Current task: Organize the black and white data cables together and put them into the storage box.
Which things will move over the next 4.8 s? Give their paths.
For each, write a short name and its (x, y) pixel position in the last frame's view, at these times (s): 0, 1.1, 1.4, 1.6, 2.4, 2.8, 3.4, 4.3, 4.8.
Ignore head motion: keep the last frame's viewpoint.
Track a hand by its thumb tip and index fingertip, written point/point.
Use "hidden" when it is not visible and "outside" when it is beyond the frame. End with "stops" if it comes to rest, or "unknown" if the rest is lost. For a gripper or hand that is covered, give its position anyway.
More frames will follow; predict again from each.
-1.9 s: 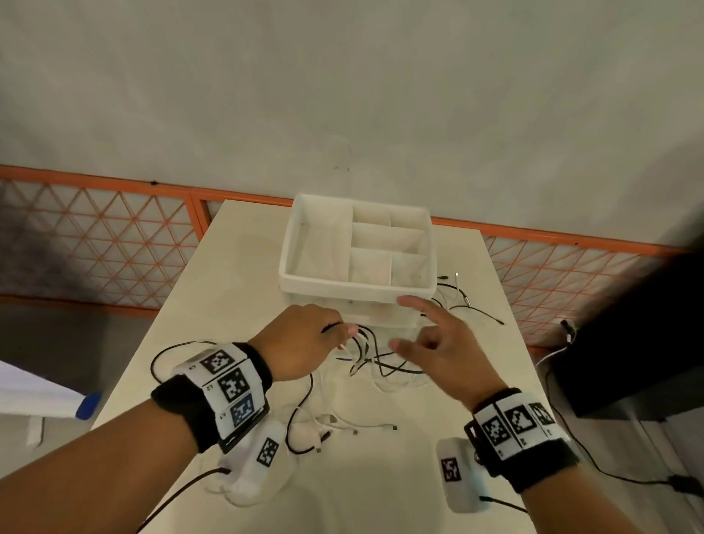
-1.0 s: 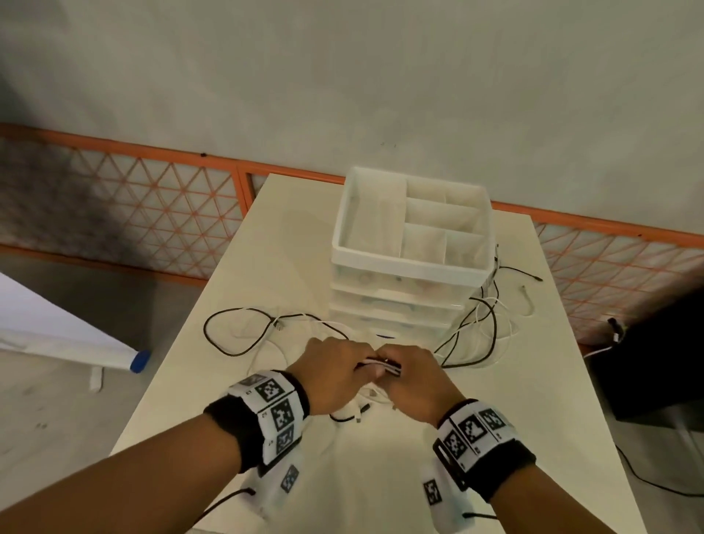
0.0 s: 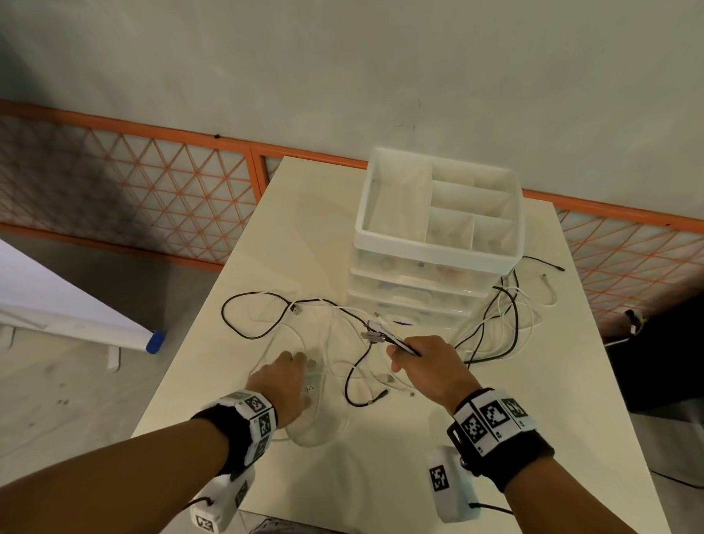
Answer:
bundle of black and white cables: (405, 347) (485, 308) (445, 274) (498, 280) (439, 286) (487, 284) (430, 298) (432, 314) (436, 326)
white data cable: (313, 369) (370, 309) (415, 334) (421, 285) (424, 356) (431, 284) (437, 370) hidden hidden
left hand: (315, 396)/(303, 369) (346, 265)/(352, 286) (421, 286)/(420, 299) (375, 283)/(382, 301) (407, 314)/(408, 287) (386, 286)/(386, 306) (392, 309)/(403, 297) (404, 248)/(422, 292) (458, 296)/(426, 303)
right hand: (396, 343)/(395, 368) (478, 312)/(469, 322) (432, 268)/(422, 290) (490, 281)/(479, 297) (431, 287)/(419, 306) (469, 286)/(459, 302) (418, 304)/(406, 319) (418, 316)/(427, 347) (405, 335)/(402, 330)

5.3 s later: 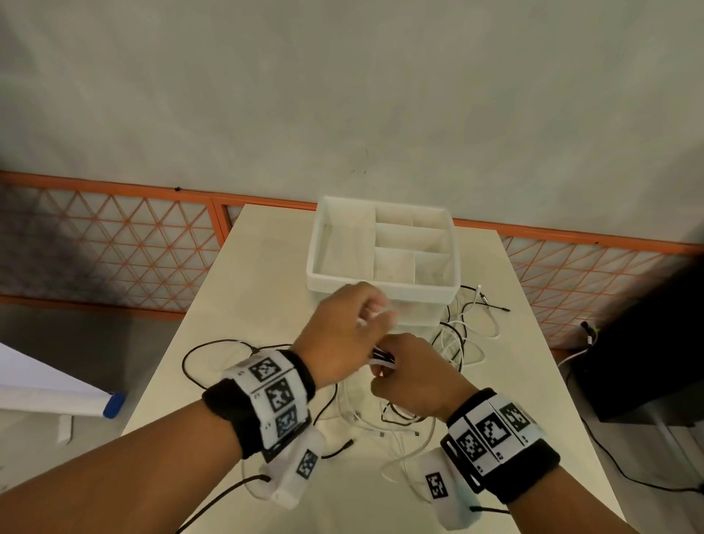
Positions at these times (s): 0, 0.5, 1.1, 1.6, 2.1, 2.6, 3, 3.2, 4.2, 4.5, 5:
bundle of black and white cables: (384, 358) (407, 318) (404, 299) (417, 304) (394, 346) (414, 341) (384, 371) (380, 360) (360, 373) (315, 347) (381, 350)
white data cable: (284, 493) (284, 493) (284, 493) (284, 493) (284, 493) (284, 493) hidden hidden (290, 477) (316, 357) (395, 294)
left hand: (393, 309)/(386, 308) (386, 285)/(361, 332) (351, 236)/(326, 277) (326, 292)/(288, 320) (356, 289)/(344, 322) (362, 299)/(357, 330) (362, 350)/(356, 374) (356, 358)/(357, 381) (292, 383)/(275, 401) (312, 349)/(305, 374) (330, 310)/(326, 332)
right hand: (376, 380)/(374, 375) (402, 336)/(418, 337) (460, 354)/(464, 360) (519, 255)/(525, 267) (463, 349)/(462, 314) (466, 356)/(471, 351) (368, 398)/(368, 356) (381, 363)/(383, 370) (319, 463)/(315, 458) (336, 350)/(333, 354) (466, 297)/(457, 310)

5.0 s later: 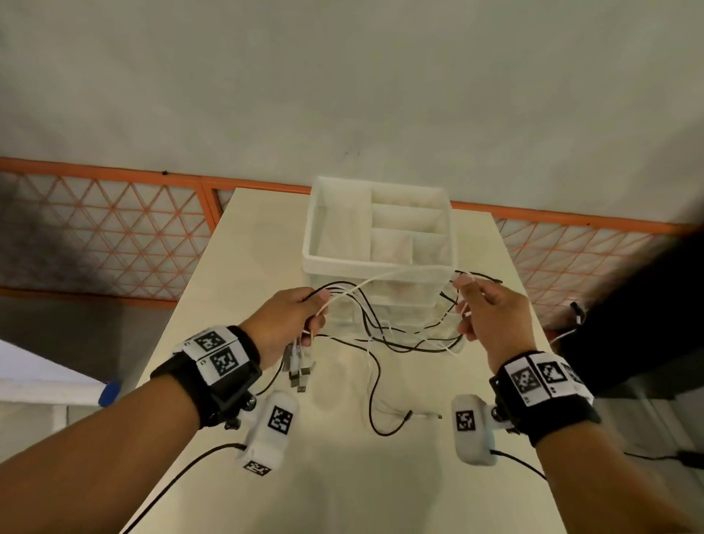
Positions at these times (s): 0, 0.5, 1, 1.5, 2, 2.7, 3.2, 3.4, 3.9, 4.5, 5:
bundle of black and white cables: (380, 330) (386, 330) (381, 329) (374, 303) (367, 331) (357, 321) (372, 334) (375, 336) (388, 340) (373, 307) (383, 329)
black data cable: (357, 347) (357, 347) (357, 347) (357, 347) (357, 347) (334, 337) (413, 267) (406, 276) (422, 256) (380, 297) (429, 256)
white data cable: (396, 272) (443, 258) (439, 267) hidden hidden hidden (391, 418) stops
left hand: (328, 291)/(324, 313) (334, 282)/(332, 304) (326, 294)/(329, 313) (372, 299)/(362, 324) (291, 330)/(297, 352) (306, 301)/(292, 322) (313, 302)/(304, 321) (308, 299)/(294, 319) (338, 306)/(330, 325) (363, 290)/(353, 310) (335, 297)/(330, 314)
right hand: (463, 276)/(454, 290) (484, 240)/(464, 252) (495, 259)/(481, 244) (358, 326)/(357, 299) (380, 350)/(372, 326) (361, 351)/(363, 364) (489, 256)/(481, 258) (456, 280)/(449, 282) (484, 239)/(476, 239) (378, 297)/(382, 297) (508, 241)/(491, 262)

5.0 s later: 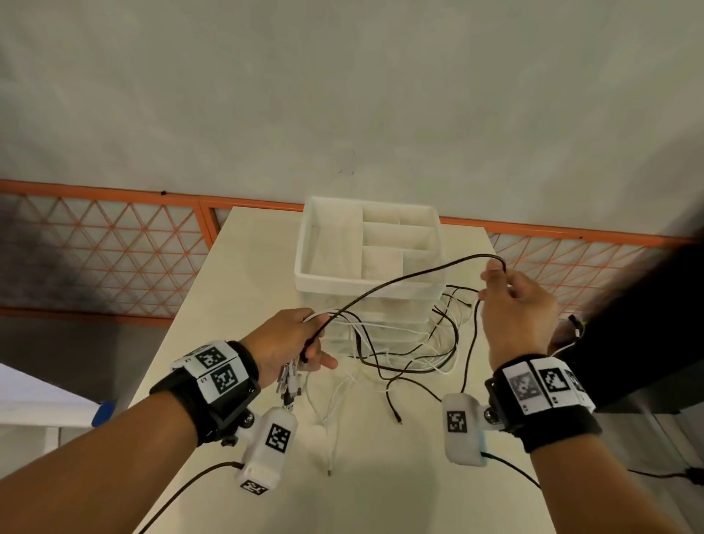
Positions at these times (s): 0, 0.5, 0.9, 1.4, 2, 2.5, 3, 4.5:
bundle of black and white cables: (374, 347) (382, 345) (387, 343) (386, 347) (378, 362) (385, 372) (386, 371) (382, 324)
black data cable: (412, 275) (416, 298) (417, 270) hidden hidden hidden hidden hidden
white data cable: (336, 407) (336, 407) (336, 407) (336, 407) (336, 407) (348, 445) (355, 425) (420, 286)
left hand: (326, 315)/(321, 332) (338, 310)/(336, 331) (337, 283)/(333, 325) (335, 297)/(338, 325) (319, 365)/(313, 387) (330, 367)/(314, 384) (333, 367)/(321, 384) (350, 273)/(320, 293)
right hand: (494, 258)/(479, 279) (442, 305)/(450, 328) (486, 223)/(481, 228) (424, 354)/(424, 311) (373, 386)/(369, 353) (368, 466)/(361, 456) (372, 447)/(366, 440) (451, 321)/(441, 317)

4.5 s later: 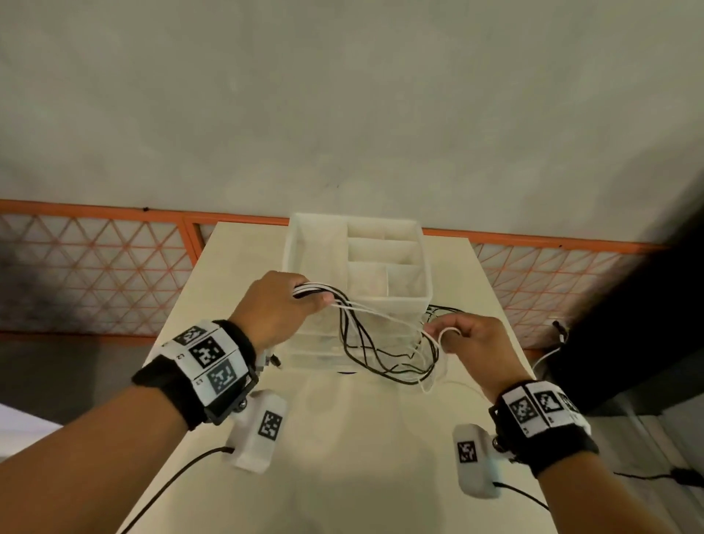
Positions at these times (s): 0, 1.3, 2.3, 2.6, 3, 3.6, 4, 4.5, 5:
bundle of black and white cables: (368, 341) (370, 339) (386, 324) (387, 334) (384, 335) (385, 335) (380, 331) (376, 346) (369, 334)
left hand: (335, 291)/(305, 312) (372, 318)/(368, 342) (330, 266)/(362, 304) (354, 278)/(378, 321) (355, 293)/(367, 309) (353, 287)/(358, 316) (358, 294)/(366, 317) (346, 304)/(360, 323) (331, 300)/(328, 313)
right hand: (437, 336)/(427, 331) (341, 357)/(328, 285) (374, 314)/(361, 291) (365, 326)/(349, 305) (360, 325)/(351, 316) (364, 325)/(359, 320) (361, 327)/(368, 313) (366, 323)/(369, 328) (361, 357)/(376, 357)

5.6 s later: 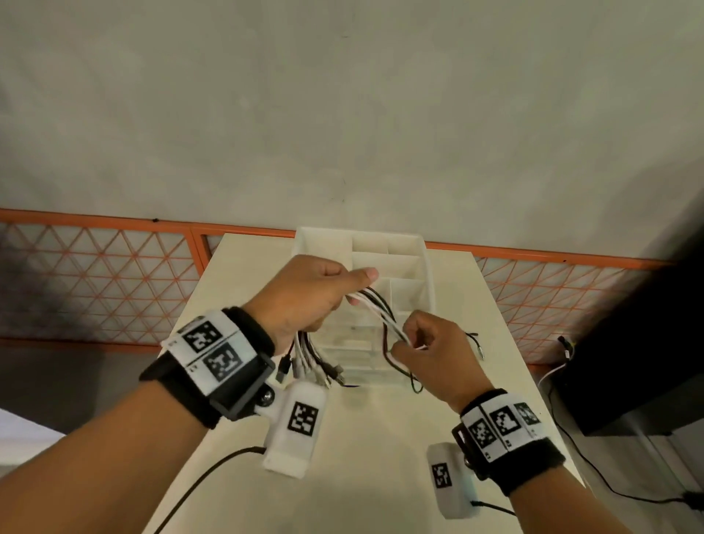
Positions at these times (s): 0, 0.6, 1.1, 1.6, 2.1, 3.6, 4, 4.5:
bundle of black and white cables: (376, 308) (395, 300) (401, 302) (366, 312) (350, 325) (386, 333) (396, 311) (369, 308)
left hand: (378, 270)/(353, 304) (356, 259)/(346, 272) (338, 266)/(320, 286) (282, 261)/(243, 282) (280, 254)/(255, 268) (398, 293)/(410, 352) (359, 269)/(351, 309) (321, 249)/(320, 290)
right hand: (393, 349)/(413, 350) (419, 357)/(426, 375) (459, 327)/(458, 347) (483, 341)/(469, 323) (419, 406)/(426, 376) (388, 310)/(399, 293) (410, 348)/(443, 363) (411, 371)/(422, 385)

